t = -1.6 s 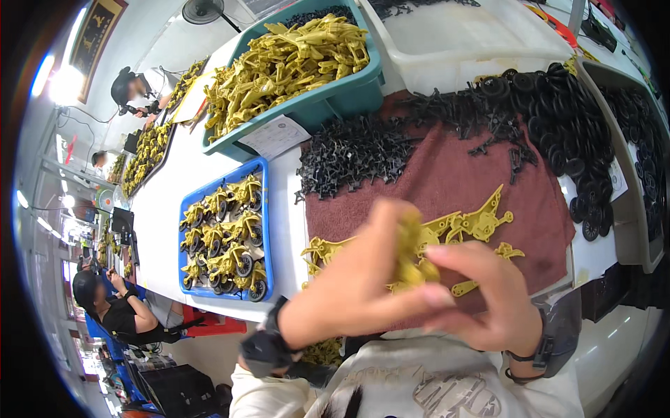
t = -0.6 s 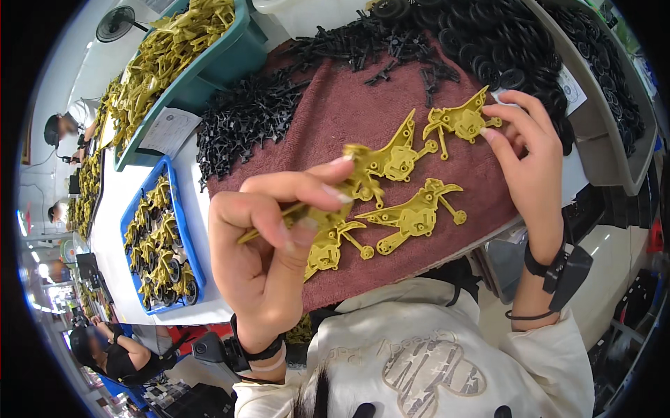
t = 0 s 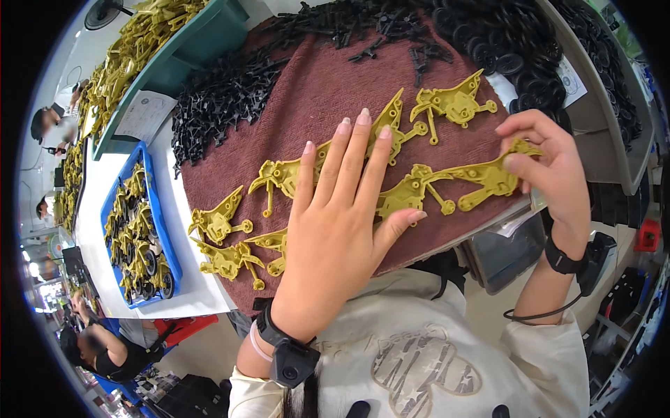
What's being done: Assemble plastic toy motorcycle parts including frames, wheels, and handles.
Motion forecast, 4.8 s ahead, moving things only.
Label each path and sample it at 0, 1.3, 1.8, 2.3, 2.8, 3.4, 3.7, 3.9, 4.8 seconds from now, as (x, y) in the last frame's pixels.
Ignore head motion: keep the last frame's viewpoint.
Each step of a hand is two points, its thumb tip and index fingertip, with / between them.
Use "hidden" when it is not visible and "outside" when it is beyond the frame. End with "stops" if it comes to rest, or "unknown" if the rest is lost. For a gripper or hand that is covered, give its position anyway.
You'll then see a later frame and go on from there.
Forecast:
black spoked toy wheel: hidden hidden (396, 215) (458, 195) (464, 197) (471, 198) stops
black spoked toy wheel: hidden hidden hidden hidden (557, 144) (546, 139) (534, 127) (528, 120) (446, 206)
black spoked toy wheel: hidden hidden hidden hidden hidden hidden (437, 98) (276, 245) (291, 254)
left hand: (413, 213)/(385, 133) (498, 54)/(488, 25) (382, 234)/(409, 191) (458, 224)/(486, 187) (481, 189)/(498, 146) (517, 77)/(520, 51) (442, 134)/(461, 73) (295, 270)/(272, 218) (294, 272)/(287, 231)
right hand: (504, 161)/(502, 137) (518, 194)/(519, 153) (510, 193)/(520, 156) (517, 191)/(526, 157) (561, 161)/(555, 123) (536, 157)/(537, 142) (541, 146)/(549, 139) (537, 138)/(538, 121) (454, 226)/(457, 194)

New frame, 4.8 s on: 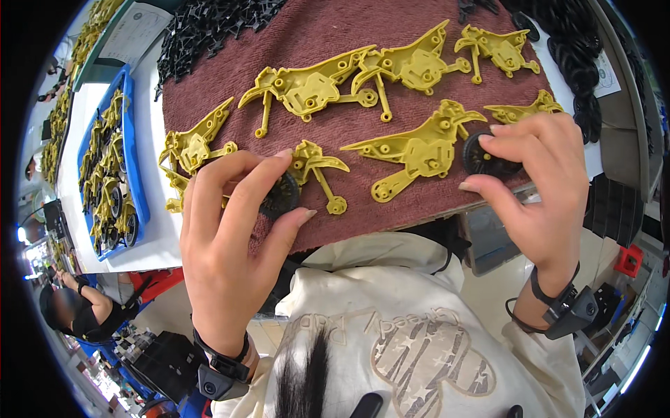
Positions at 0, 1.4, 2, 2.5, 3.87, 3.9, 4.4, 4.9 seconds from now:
yellow motorcycle frame half: (194, 146) (194, 146) (194, 146) (194, 146) (199, 133) (197, 131) (187, 140) (187, 140)
black spoked toy wheel: (278, 194) hidden (381, 192) stops
black spoked toy wheel: hidden hidden hidden (172, 220) (180, 172) (181, 175) (239, 235) (226, 225)
black spoked toy wheel: hidden (591, 123) (586, 146) (591, 156) (601, 135) (601, 135) (331, 212) (343, 200)
left hand: (279, 218)/(277, 161) (557, 80)/(574, 71) (561, 71)/(576, 42) (185, 238)/(162, 190) (197, 178)/(177, 140) (199, 179)/(178, 141) (267, 262)/(219, 202) (254, 245)/(206, 199)
right hand: (480, 184)/(495, 145) (578, 141)/(589, 120) (578, 160)/(585, 141) (593, 167)/(591, 142) (608, 158)/(611, 134) (613, 158)/(617, 135) (390, 232)/(334, 184) (387, 214)/(350, 178)

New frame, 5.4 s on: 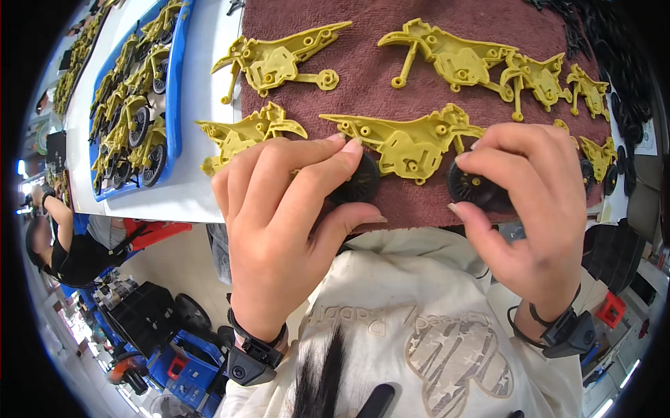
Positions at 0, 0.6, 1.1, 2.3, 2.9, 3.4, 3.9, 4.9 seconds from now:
black spoked toy wheel: hidden (617, 161) (618, 158) (297, 176) (313, 174) (304, 178) (290, 182) (290, 182)
black spoked toy wheel: hidden hidden hidden (161, 213) (208, 175) stops
left hand: (360, 218)/(343, 153) (595, 100)/(611, 83) (607, 112)/(626, 104) (180, 226)/(148, 185) (230, 193)/(197, 155) (156, 131)/(151, 102) (264, 5)/outside (326, 236)/(323, 217)
right hand: (483, 209)/(479, 166) (614, 193)/(622, 167) (614, 179)/(626, 165) (318, 213)/(271, 165) (331, 208)/(299, 178) (354, 219)/(320, 174) (594, 142)/(605, 119) (509, 136)/(500, 112)

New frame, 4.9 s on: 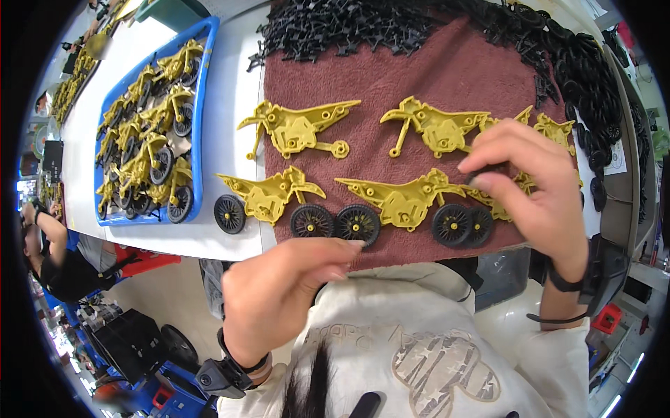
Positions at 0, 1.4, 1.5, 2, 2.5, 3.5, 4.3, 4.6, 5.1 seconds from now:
yellow motorcycle frame half: (442, 131) (442, 131) (442, 131) (442, 131) (439, 153) (431, 203) (406, 209) (405, 206) (411, 204)
yellow motorcycle frame half with axle pegs: (404, 203) (404, 203) (404, 203) (404, 203) (404, 203) (404, 203) (402, 221) (402, 218) (406, 216)
black spoked toy wheel: (357, 226) (357, 226) (357, 226) (357, 226) (357, 226) hidden (334, 227) (339, 221) (349, 220)
black spoked toy wheel: (453, 225) (453, 225) (453, 225) (453, 225) (453, 225) (453, 225) (446, 238) (447, 237) (471, 227)
black toy handlebar: (484, 173) (440, 201) (451, 203) (445, 175) (421, 176) hidden (425, 168) stops
small black kickstand: hidden (398, 245) (397, 244) hidden hidden hidden (410, 251) stops
left hand: (344, 266)/(343, 251) (398, 251)/(384, 268) (397, 250)/(385, 268) (396, 250)/(387, 261) (398, 253)/(391, 259) (396, 250)/(402, 161) (367, 241)/(372, 187) (372, 229)/(372, 183) (382, 226)/(368, 181)
right hand: (484, 186)/(478, 170) (449, 205)/(444, 188) (455, 204)/(454, 182) (453, 183)/(450, 159) (419, 193)/(431, 165) (494, 280)/(483, 228) (431, 219)/(430, 190) (439, 212)/(437, 186) (434, 208)/(437, 183)

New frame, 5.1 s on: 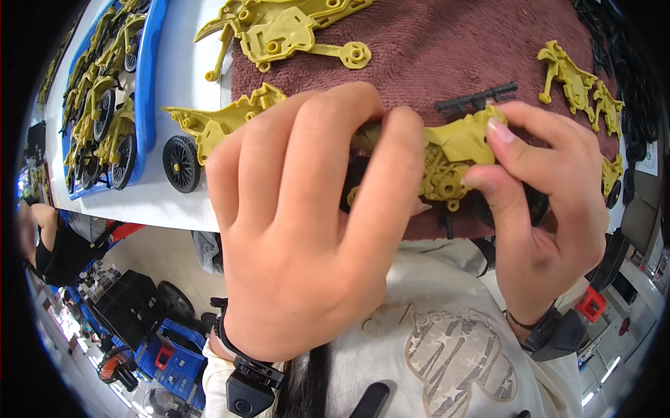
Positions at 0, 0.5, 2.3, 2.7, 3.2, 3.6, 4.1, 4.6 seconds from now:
yellow motorcycle frame half: (445, 157) (468, 182) (513, 255) (372, 106) (119, 35) (102, 37) stops
yellow motorcycle frame half with axle pegs: (218, 125) (218, 125) (218, 125) (218, 125) (218, 125) (218, 125) (260, 146) (394, 154)
yellow motorcycle frame half with axle pegs: (440, 176) (462, 164) (514, 235) (391, 119) (119, 40) (101, 42) stops
black spoked toy wheel: (356, 180) hidden (588, 273) (156, 52) (87, 56) hidden hidden hidden
black spoked toy wheel: (529, 204) hidden (438, 250) (240, 113) (139, 49) (114, 32) stops
black spoked toy wheel: (279, 204) (279, 204) (279, 204) (279, 204) (279, 204) (279, 204) (335, 203) (453, 191)
black toy handlebar: (476, 98) (538, 141) (454, 297) hidden hidden hidden hidden hidden
left hand: (405, 190)/(388, 117) (422, 221)/(398, 125) (459, 275)/(467, 239) (336, 251)/(279, 46) (99, 27)/(89, 46) unknown
right hand: (478, 166)/(496, 132) (484, 229)/(612, 148) (489, 274)/(519, 214) (446, 354)/(540, 87) (451, 368)/(500, 232) unknown

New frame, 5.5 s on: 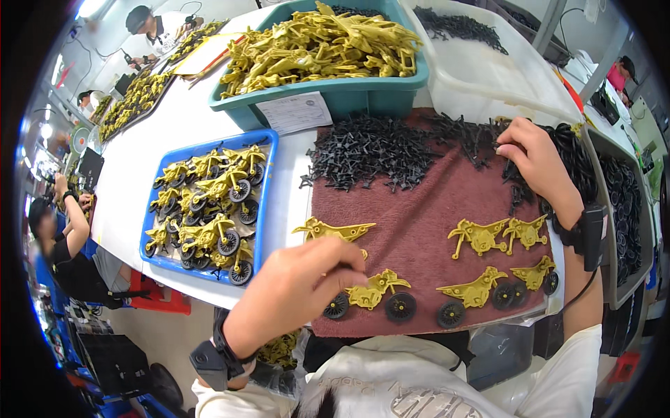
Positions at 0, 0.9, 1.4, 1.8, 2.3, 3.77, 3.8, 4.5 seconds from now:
yellow motorcycle frame half: (335, 231) (335, 231) (335, 231) (335, 231) (335, 231) (377, 288) (376, 288) (358, 322)
yellow motorcycle frame half with axle pegs: (368, 292) (368, 292) (368, 292) (368, 292) (368, 292) (367, 295) (367, 295) (355, 312)
black spoked toy wheel: (335, 305) (335, 305) (335, 305) (335, 305) (335, 305) (320, 289) (319, 287) hidden
black toy handlebar: hidden (485, 251) (384, 266) (355, 268) (352, 275) (383, 261) (382, 261) (399, 311)
left hand: (361, 278)/(356, 265) (371, 318)/(355, 326) (375, 312)/(364, 327) (380, 311)/(368, 323) (380, 314)/(366, 321) (340, 309)/(346, 273) (339, 309)/(344, 273) (358, 337)/(338, 295)
right hand: (505, 152)/(504, 142) (490, 249)/(487, 236) (403, 271)/(394, 256) (375, 277)/(385, 262) (331, 246)/(334, 225) (399, 296)/(396, 276) (396, 296)/(395, 275) (378, 345)/(395, 296)

